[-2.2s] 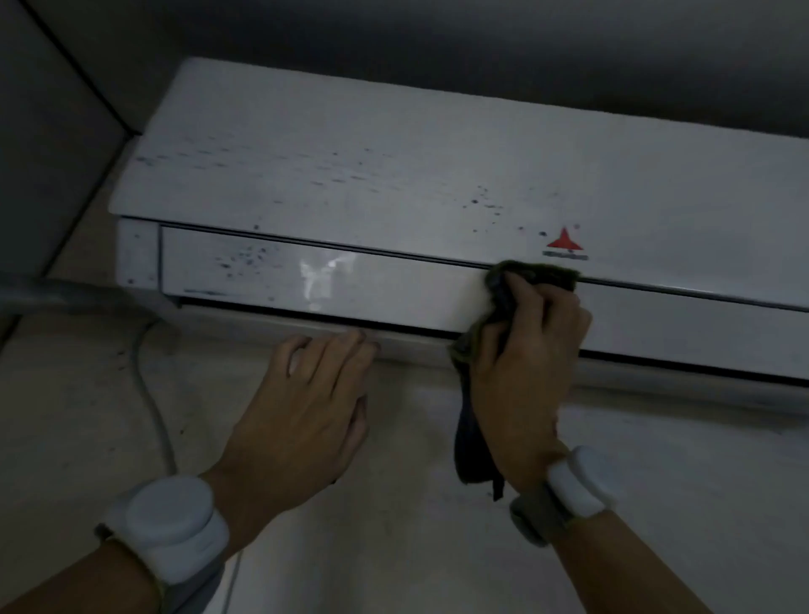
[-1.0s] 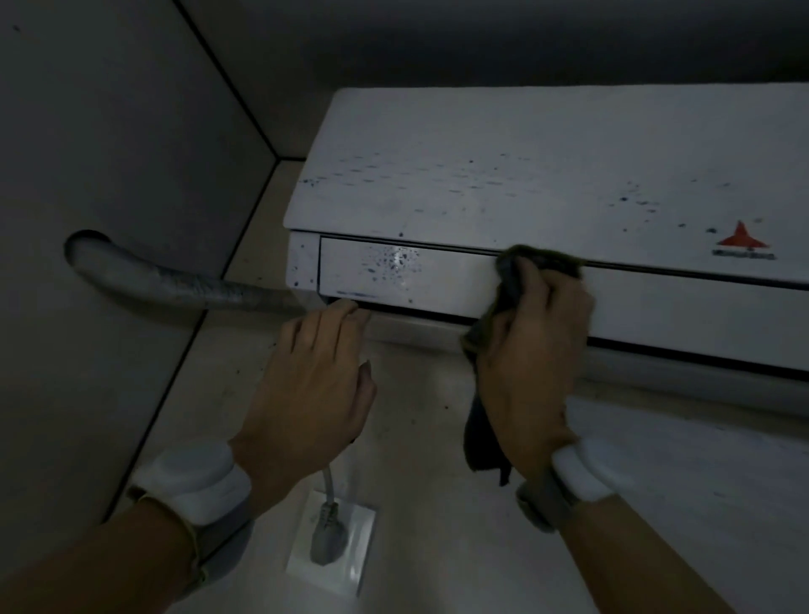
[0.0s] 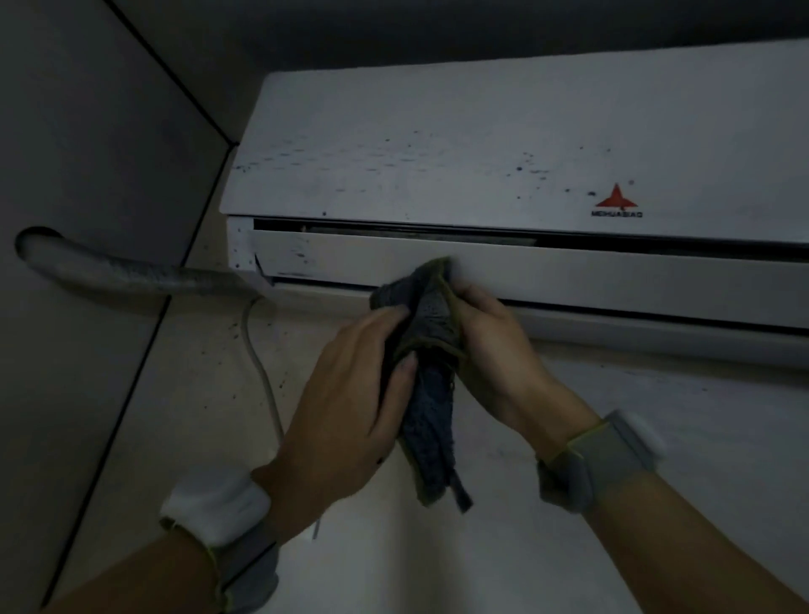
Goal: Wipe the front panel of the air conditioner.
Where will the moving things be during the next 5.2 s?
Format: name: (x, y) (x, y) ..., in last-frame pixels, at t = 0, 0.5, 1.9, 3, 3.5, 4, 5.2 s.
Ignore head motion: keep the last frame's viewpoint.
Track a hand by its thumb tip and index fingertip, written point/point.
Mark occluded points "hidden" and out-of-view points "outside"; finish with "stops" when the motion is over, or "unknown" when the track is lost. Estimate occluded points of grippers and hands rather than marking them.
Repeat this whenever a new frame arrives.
dark blue-gray cloth with green edging: (426, 354) (433, 306) (415, 291) (271, 269) (261, 280) (251, 291) (263, 332)
left hand: (406, 355)/(407, 311) (468, 321)/(440, 319) (455, 321)/(438, 255) (309, 271)/(252, 218) unknown
right hand: (434, 290)/(415, 286) (502, 279)/(476, 291) (469, 280)/(468, 227) (457, 288)/(423, 249) stops

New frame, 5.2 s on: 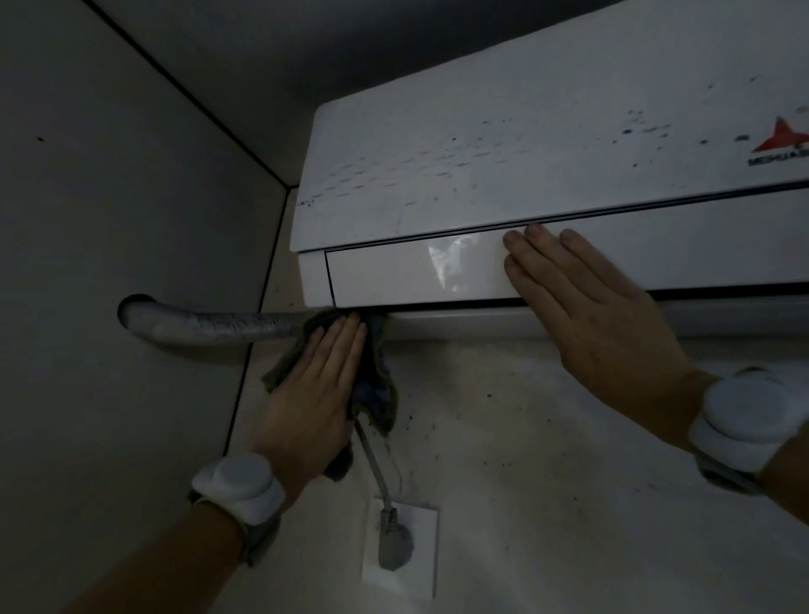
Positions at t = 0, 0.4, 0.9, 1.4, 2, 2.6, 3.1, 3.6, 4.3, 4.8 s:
dark blue-gray cloth with green edging: (348, 367) (273, 370) (598, 276) outside outside outside (760, 124) (698, 17) outside (655, 151)
left hand: (342, 393)/(352, 329) (322, 366)/(303, 378) (734, 298)/(589, 259) outside outside outside outside outside outside (746, 139)/(677, 81)
right hand: (567, 283)/(522, 250) (580, 287)/(522, 250) outside/(713, 242) outside outside outside outside outside outside outside

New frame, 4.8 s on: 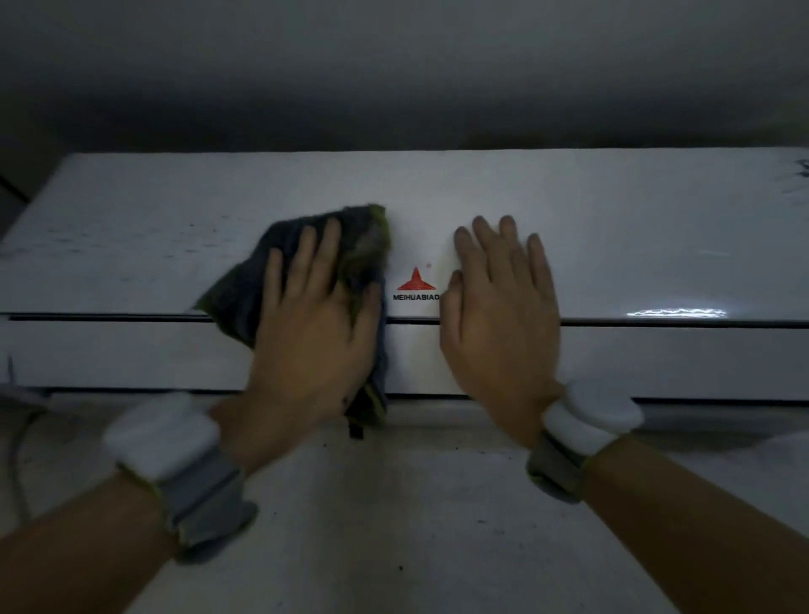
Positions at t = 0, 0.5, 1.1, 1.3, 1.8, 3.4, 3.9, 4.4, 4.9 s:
dark blue-gray cloth with green edging: (322, 279) (358, 269) (278, 304) (269, 265) (79, 330) (159, 315) (304, 226) (220, 234) (68, 251)
left hand: (374, 284)/(347, 228) (395, 284)/(397, 237) (323, 324)/(328, 264) (308, 272)/(313, 222) (134, 343)/(112, 283) (219, 318)/(198, 279) (342, 216)/(335, 173) (248, 220)/(257, 193) (124, 303)/(125, 244)
right hand: (461, 274)/(473, 231) (461, 280)/(473, 236) (346, 295)/(361, 251) (342, 243)/(359, 237) (315, 257)/(333, 223) (321, 267)/(332, 236) (373, 247)/(378, 227) (307, 236)/(325, 225) (309, 241)/(326, 221)

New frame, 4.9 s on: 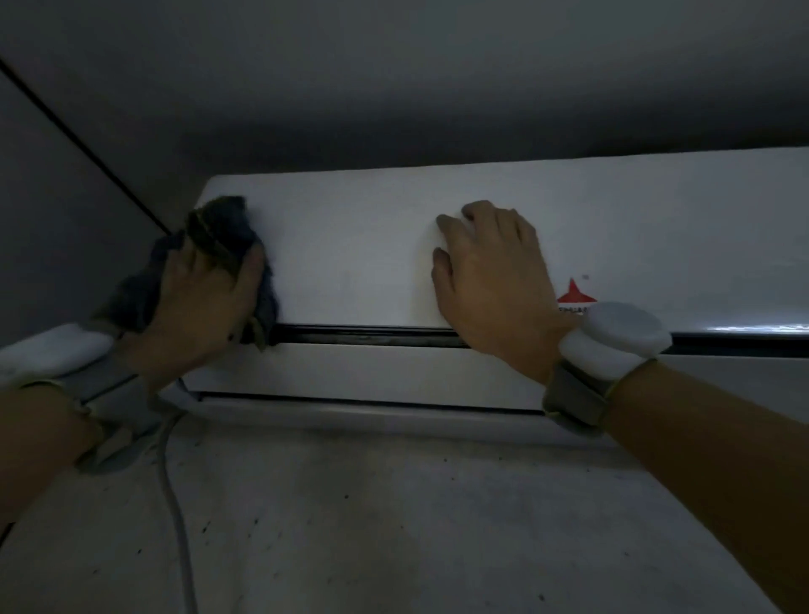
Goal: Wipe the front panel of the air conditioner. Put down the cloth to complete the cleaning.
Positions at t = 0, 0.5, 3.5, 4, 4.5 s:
dark blue-gray cloth with green edging: (209, 266) (484, 216) (457, 282) outside hidden
left hand: (252, 314)/(253, 259) (535, 209)/(520, 165) (524, 294)/(508, 248) (776, 243)/outside outside
right hand: (445, 254)/(452, 234) (554, 235)/(555, 223) (560, 288)/(544, 261) outside/(790, 230) unknown

